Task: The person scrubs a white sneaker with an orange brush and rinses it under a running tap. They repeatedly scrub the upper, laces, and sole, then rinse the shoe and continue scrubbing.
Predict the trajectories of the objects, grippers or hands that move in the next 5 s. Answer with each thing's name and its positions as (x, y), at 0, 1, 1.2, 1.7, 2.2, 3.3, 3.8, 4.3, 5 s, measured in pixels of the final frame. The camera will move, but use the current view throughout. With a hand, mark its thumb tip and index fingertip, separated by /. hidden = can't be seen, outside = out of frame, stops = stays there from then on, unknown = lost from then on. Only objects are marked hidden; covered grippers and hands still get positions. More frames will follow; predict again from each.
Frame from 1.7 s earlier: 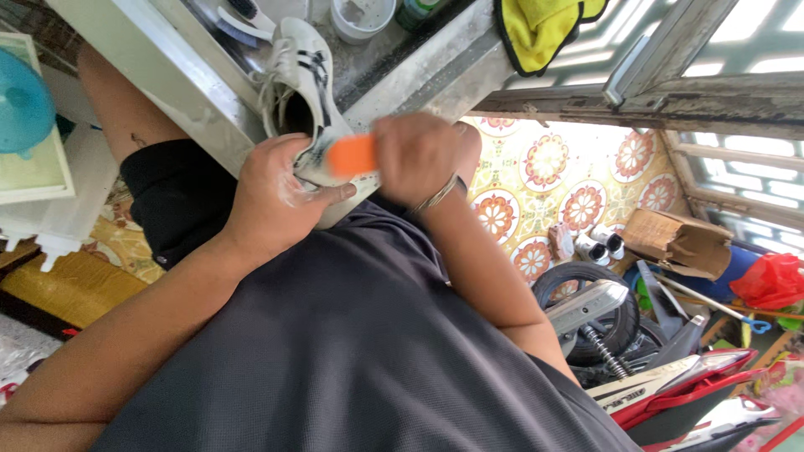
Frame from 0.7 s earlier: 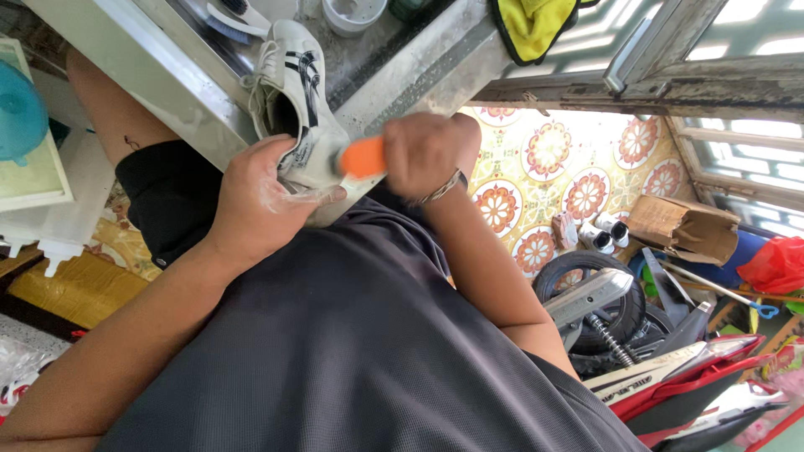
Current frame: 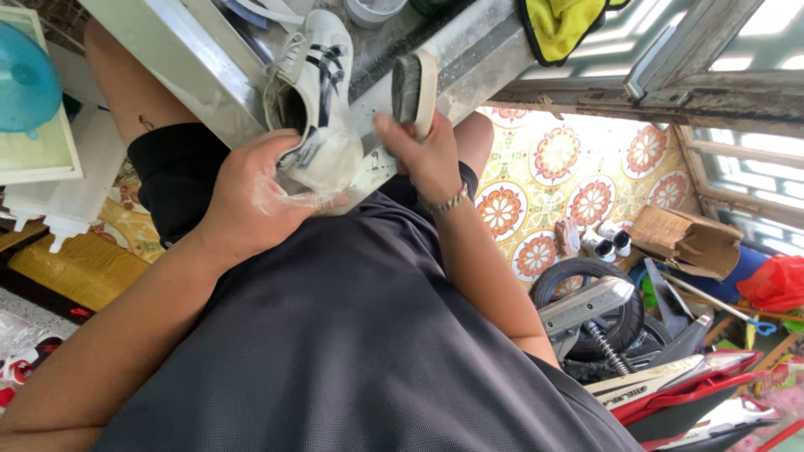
white sneaker with black stripes: (314, 100) (320, 109) (313, 130) (284, 99) (290, 94) (285, 84) (262, 56) (273, 88) (298, 90)
orange scrub brush: (416, 100) (461, 120) (444, 111) (347, 139) (314, 149) outside (372, 31) (341, 100) (318, 123)
left hand: (342, 198)/(321, 152) (287, 147)/(281, 136) (289, 132)/(319, 125) (242, 87)/(290, 72) (281, 101)/(312, 94) (237, 73)/(291, 53) (181, 42)/(269, 31) (152, 48)/(289, 36) (166, 67)/(312, 63)
right hand: (370, 125)/(387, 127) (402, 117)/(411, 101) (388, 120)/(390, 100) (347, 149)/(360, 98) (322, 165)/(310, 123) outside (373, 7)/outside (340, 126)/(339, 66) (325, 132)/(317, 82)

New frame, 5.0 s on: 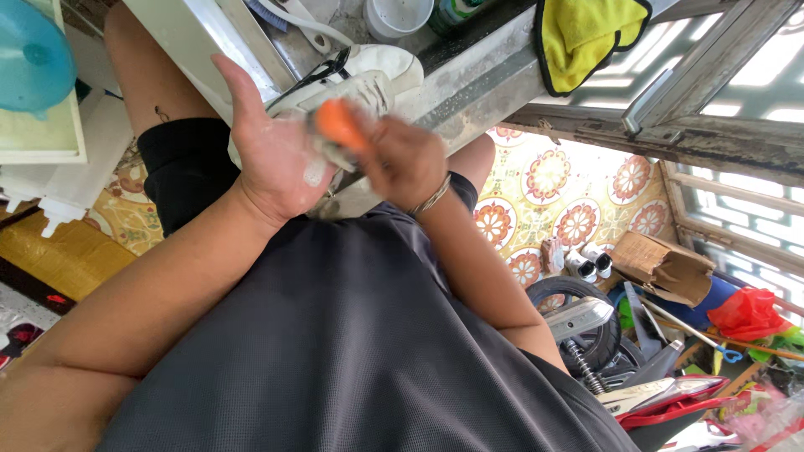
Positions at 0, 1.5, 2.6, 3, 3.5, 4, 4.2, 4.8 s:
orange scrub brush: (347, 131) (355, 128) (418, 82) (378, 119) (386, 106) (387, 105) (367, 135) (380, 110)
left hand: (209, 65)/(348, 74) (193, 54)/(362, 83) (323, 115)/(356, 89) (330, 109)/(348, 86) (338, 109)/(353, 81) (333, 108)/(350, 81) (330, 110)/(349, 78) (327, 111)/(347, 86)
right hand: (352, 139)/(352, 92) (354, 152)/(353, 106) (413, 100)/(425, 53) (369, 143)/(373, 99) (374, 134)/(373, 116) (373, 130)/(375, 94) (369, 140)/(367, 98) (369, 132)/(369, 89)

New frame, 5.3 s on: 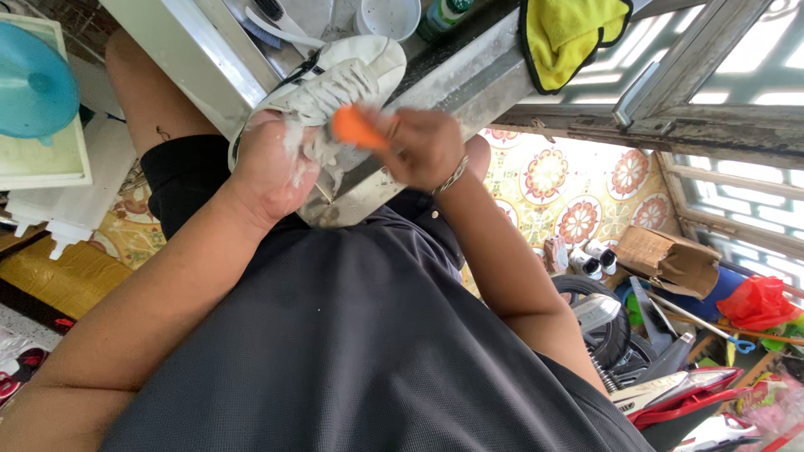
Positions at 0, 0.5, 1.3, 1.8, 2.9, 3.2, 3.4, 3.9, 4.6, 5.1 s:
white sneaker with black stripes: (320, 98) (324, 99) (333, 87) (391, 14) outside outside outside outside outside outside
orange scrub brush: (362, 129) (354, 148) (360, 120) outside outside outside outside outside outside outside
left hand: (314, 116)/(341, 87) (311, 116)/(338, 93) (312, 107)/(337, 74) (334, 9)/(374, 1) outside outside outside outside outside outside
right hand: (371, 144)/(363, 116) (365, 152)/(354, 116) (389, 128)/(388, 94) (433, 14)/outside outside outside outside outside outside outside

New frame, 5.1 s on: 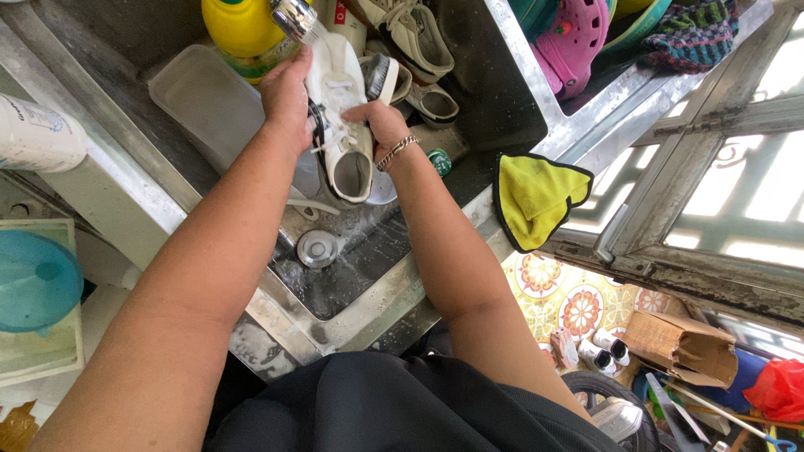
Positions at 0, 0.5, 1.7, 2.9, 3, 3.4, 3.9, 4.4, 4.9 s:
white sneaker with black stripes: (339, 116) (339, 91) (357, 63) (359, 62) (364, 62) (378, 53) (402, 56) (399, 55) (388, 51)
orange scrub brush: (384, 85) (388, 65) (420, 56) (438, 53) (447, 51) (460, 64) (503, 56) (499, 61) (482, 55)
left hand: (304, 50)/(319, 49) (311, 49)/(324, 40) (335, 76)/(338, 62) (322, 76)/(332, 51) (327, 84)/(333, 45) (350, 69)/(354, 32) (332, 44)/(364, 33) (329, 41)/(352, 29) (325, 47)/(347, 29)
right hand: (349, 114)/(342, 110) (345, 89)/(344, 79) (369, 60)/(372, 51) (378, 49)/(394, 38) (389, 46)/(406, 36) (383, 60)/(415, 56) (441, 38)/(467, 52) (453, 39)/(471, 60) (431, 35)/(449, 55)

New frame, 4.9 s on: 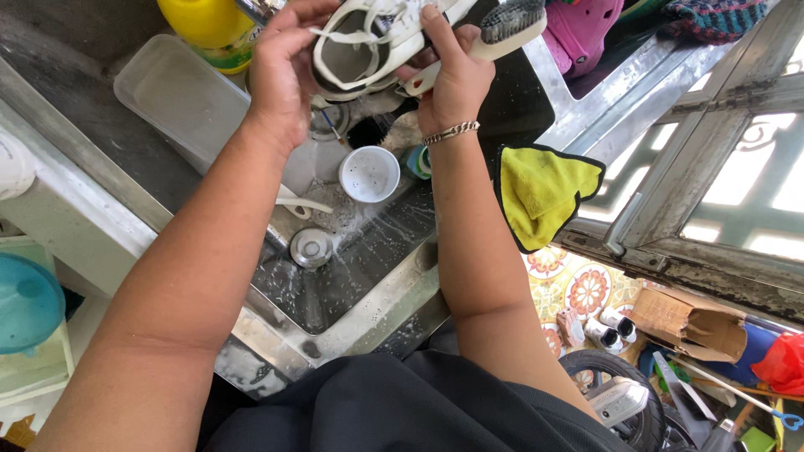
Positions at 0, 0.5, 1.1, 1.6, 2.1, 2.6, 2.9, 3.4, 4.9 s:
white sneaker with black stripes: (383, 33) (380, 22) (377, 23) (357, 22) (331, 48) (297, 289) (309, 333) (322, 346) (322, 349)
orange scrub brush: (492, 36) (492, 39) (475, 34) (464, 25) (429, 30) (382, 167) (387, 199) (402, 290) (371, 352)
left hand: (310, 29)/(334, 7) (343, 49)/(338, 49) (350, 62)/(354, 51) (324, 56)/(339, 39) (267, 58)/(324, 37) (251, 328)/(286, 287) (273, 363)/(311, 316) (270, 362)/(314, 312) (342, 352)/(349, 333)
right hand: (432, 13)/(454, 37) (405, 27)/(450, 45) (391, 33)/(425, 45) (384, 28)/(410, 39) (381, 50)/(374, 54) (381, 174)/(384, 161) (361, 152)/(379, 131) (403, 296)/(420, 266) (371, 357)/(377, 338)

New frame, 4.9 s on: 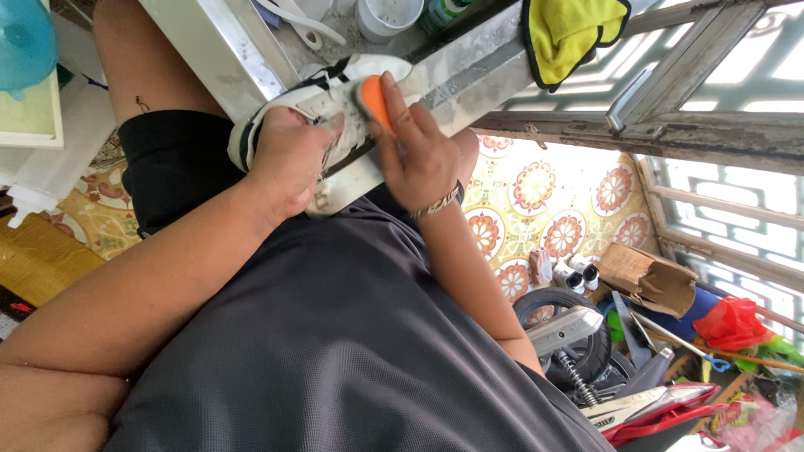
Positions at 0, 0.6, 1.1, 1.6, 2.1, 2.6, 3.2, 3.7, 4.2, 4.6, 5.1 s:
white sneaker with black stripes: (324, 110) (337, 112) (336, 105) (344, 100) (349, 96) (345, 104) (337, 87) (340, 81) (335, 71) (333, 74) (371, 85)
orange scrub brush: (378, 107) (408, 90) (377, 104) (359, 131) (385, 133) (390, 118) (432, 18) (425, 24) (418, 31) (412, 37) (357, 124)
left hand: (344, 118)/(355, 103) (348, 125)/(361, 115) (351, 120)/(363, 111) (342, 118)/(357, 92) (344, 108)/(358, 92) (341, 114)/(353, 99) (322, 99)/(339, 74) (307, 74)/(345, 67) (275, 47)/(327, 47) (262, 14)/(360, 33) (295, 21)/(399, 64)
right hand: (375, 125)/(390, 76) (403, 105)/(417, 59) (374, 125)/(383, 77) (367, 160)/(365, 113) (396, 150)/(380, 122) (390, 137)/(384, 99) (436, 45)/outside (388, 20)/(390, 6) (380, 13)/(382, 11) (410, 88)/(436, 6) (383, 101)/(393, 117)

